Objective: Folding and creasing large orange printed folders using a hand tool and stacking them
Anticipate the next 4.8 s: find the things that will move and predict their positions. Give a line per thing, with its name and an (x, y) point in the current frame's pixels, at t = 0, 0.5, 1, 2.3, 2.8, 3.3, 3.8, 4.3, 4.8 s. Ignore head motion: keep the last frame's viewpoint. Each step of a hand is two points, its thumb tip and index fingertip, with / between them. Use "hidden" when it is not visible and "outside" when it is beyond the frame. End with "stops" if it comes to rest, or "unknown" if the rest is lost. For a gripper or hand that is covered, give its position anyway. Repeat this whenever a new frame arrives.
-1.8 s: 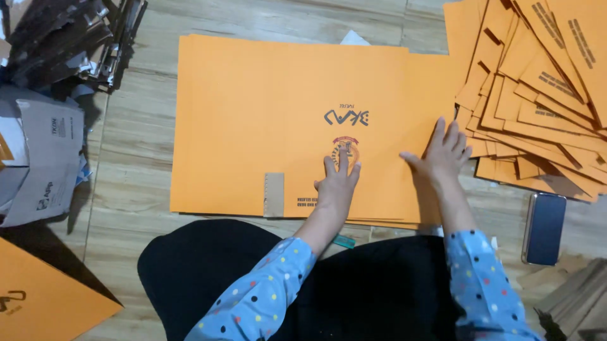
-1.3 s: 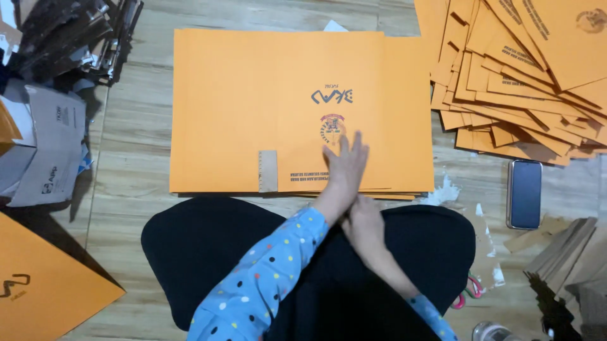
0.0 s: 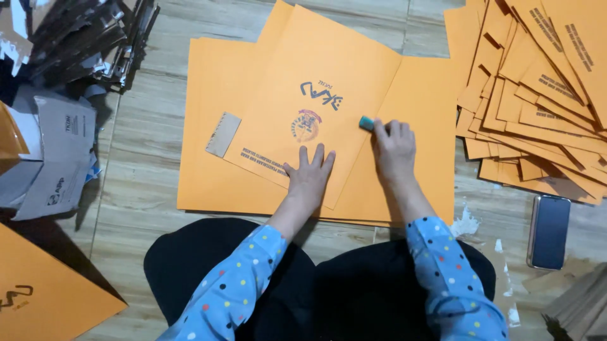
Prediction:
orange printed folder: (311, 106) (311, 105) (311, 109) (352, 116) outside outside stops
orange printed folder: (223, 85) (223, 85) (223, 85) (223, 85) (223, 85) (314, 137) (316, 134) (317, 133) (322, 137)
small perforated cardboard strip: (223, 134) (223, 134) (223, 134) (228, 151) (228, 159) stops
small teal creasing tool: (368, 124) (400, 54) (337, 187) (329, 275) stops
left hand: (306, 191)/(332, 156) (307, 191)/(332, 157) (305, 190)/(330, 155) (268, 185)/(256, 156) (310, 208)/(310, 204) (308, 209)/(308, 200) (309, 210)/(309, 205) (308, 209)/(309, 203) (309, 210)/(324, 200)
right hand: (376, 132)/(376, 124) (407, 71)/(412, 60) (348, 197)/(346, 188) (396, 191)/(402, 177) outside (460, 194)/(458, 190) (468, 190)/(456, 189) (469, 191)/(458, 187) (493, 196)/(459, 191)

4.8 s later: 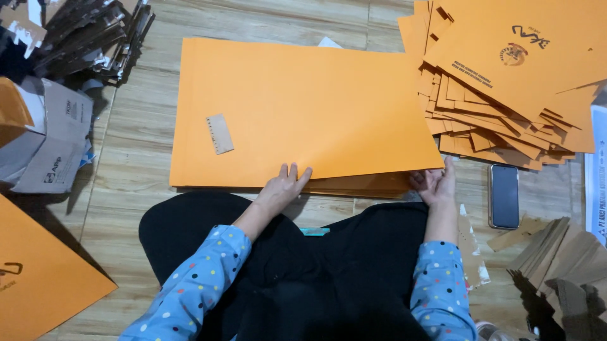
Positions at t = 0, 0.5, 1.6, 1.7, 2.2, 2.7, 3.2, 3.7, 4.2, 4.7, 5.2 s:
orange printed folder: (303, 112) (300, 114) (341, 98) (356, 95) (357, 45) (349, 53) (358, 107) (316, 110) (315, 105) (318, 98) (312, 96)
small perforated cardboard strip: (220, 134) (220, 134) (220, 134) (220, 134) (220, 134) (220, 134) (220, 134) (220, 134) (220, 134) (220, 134) (209, 116)
left hand: (296, 179)/(308, 168) (295, 186)/(300, 171) (243, 139)/(205, 123) (242, 129)/(197, 111) (211, 102)/(200, 92) (225, 115)/(214, 100) (275, 139)/(265, 130) (277, 137)/(274, 140) (280, 150)/(274, 138) (277, 141)/(274, 131) (212, 120)/(211, 89)
right hand: (452, 155)/(424, 156) (410, 160)/(413, 155) (433, 162)/(443, 149) (448, 162)/(460, 149) (464, 156)/(482, 139) (437, 149)/(443, 144) (458, 138)/(466, 126) (286, 187)/(288, 160) (327, 152)/(343, 126) (329, 138)/(354, 109) (330, 139)/(355, 111)

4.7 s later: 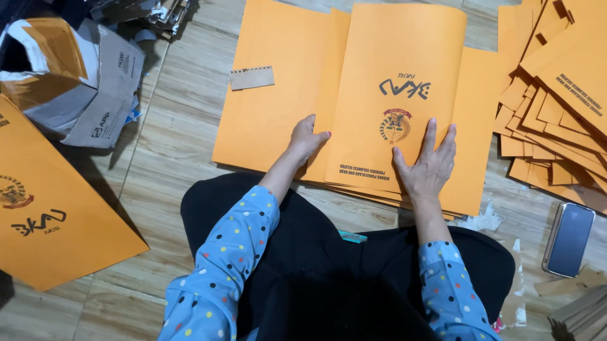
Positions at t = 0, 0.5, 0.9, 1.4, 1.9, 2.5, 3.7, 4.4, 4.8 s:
small perforated cardboard strip: (251, 78) (254, 75) (255, 73) (325, 149) (325, 156) (319, 163) (314, 153) stops
left hand: (329, 133)/(327, 121) (266, 100)/(271, 66) (249, 88)/(245, 81) (319, 160)/(315, 148) (319, 183)/(330, 135) (311, 185)/(323, 145) (308, 182)/(323, 151) (309, 181)/(324, 153) (308, 164)/(321, 154)

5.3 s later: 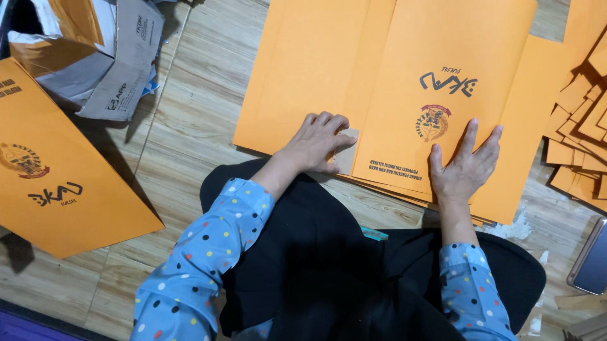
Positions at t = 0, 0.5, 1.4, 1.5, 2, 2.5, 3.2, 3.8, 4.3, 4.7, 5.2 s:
orange printed folder: (440, 93) (441, 95) (454, 98) stops
small perforated cardboard strip: (345, 152) (345, 152) (335, 158) (331, 157) (340, 154) (373, 235) (375, 285) (378, 280) (378, 281) (378, 281) (381, 287)
green and pink scissors: hidden hidden (491, 338) (492, 339) outside outside (396, 321) (397, 316) (396, 311) stops
left hand: (338, 172)/(348, 147) (335, 165)/(350, 144) (331, 169)/(336, 135) (332, 171)/(328, 135) (348, 162)/(338, 157) (389, 241)/(384, 230) (390, 298)/(384, 292) (390, 294)/(382, 289) (390, 293)/(378, 288) (391, 294)/(377, 290) (392, 301)/(384, 296)
right hand: (437, 143)/(476, 121) (437, 143)/(476, 121) (569, 252)/(572, 246) (567, 285)/(576, 280) (490, 326)/(499, 320) outside outside/(378, 324) outside/(380, 324) (375, 330)/(387, 329) (373, 328)/(390, 334) (374, 327)/(385, 326)

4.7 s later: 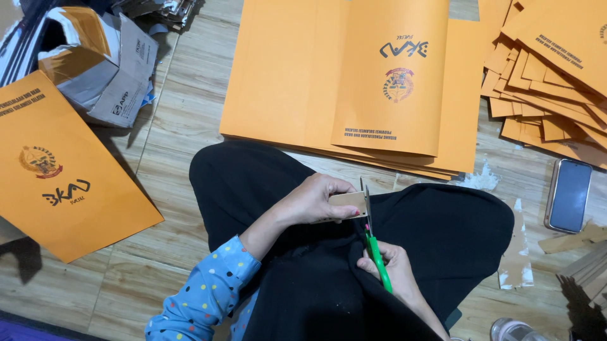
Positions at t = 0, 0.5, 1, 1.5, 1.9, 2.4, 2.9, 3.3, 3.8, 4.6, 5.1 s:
small perforated cardboard strip: (346, 204) (350, 209) (351, 212) (350, 214) (351, 216) (350, 218) (351, 217) (328, 176) (317, 145) (317, 121) (318, 126)
green and pink scissors: (371, 237) (373, 237) (373, 238) (371, 238) (372, 238) (370, 236) (486, 232) (503, 261) hidden hidden hidden
left hand: (358, 212)/(347, 212) (361, 218)/(354, 217) (362, 221)/(358, 219) (361, 224)/(355, 221) (362, 225)/(357, 223) (361, 228)/(353, 225) (351, 223)/(357, 220) (324, 184)/(328, 172) (314, 146)/(323, 127) (301, 136)/(308, 98) (308, 148)/(311, 106)
right hand: (355, 261)/(373, 268) (356, 260)/(368, 263) (353, 259)/(367, 265) (354, 259)/(368, 265) (354, 258)/(369, 266) (354, 257)/(373, 268) (452, 228)/(443, 236) (499, 272)/(498, 276) (462, 188)/(458, 182) (328, 136)/(332, 116) (326, 142)/(332, 134)

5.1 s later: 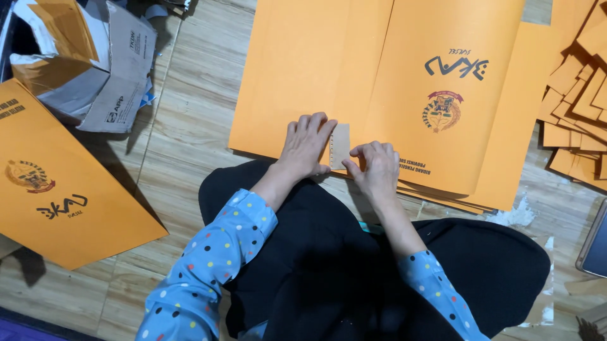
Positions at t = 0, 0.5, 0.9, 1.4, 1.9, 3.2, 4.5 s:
left hand: (326, 171)/(334, 125) (323, 170)/(334, 123) (318, 163)/(327, 125) (321, 165)/(330, 123) (322, 165)/(329, 123) (322, 164)/(326, 141) (321, 163)/(332, 134)
right hand: (346, 164)/(354, 157) (336, 174)/(346, 131) (334, 174)/(343, 131) (336, 174)/(342, 132) stops

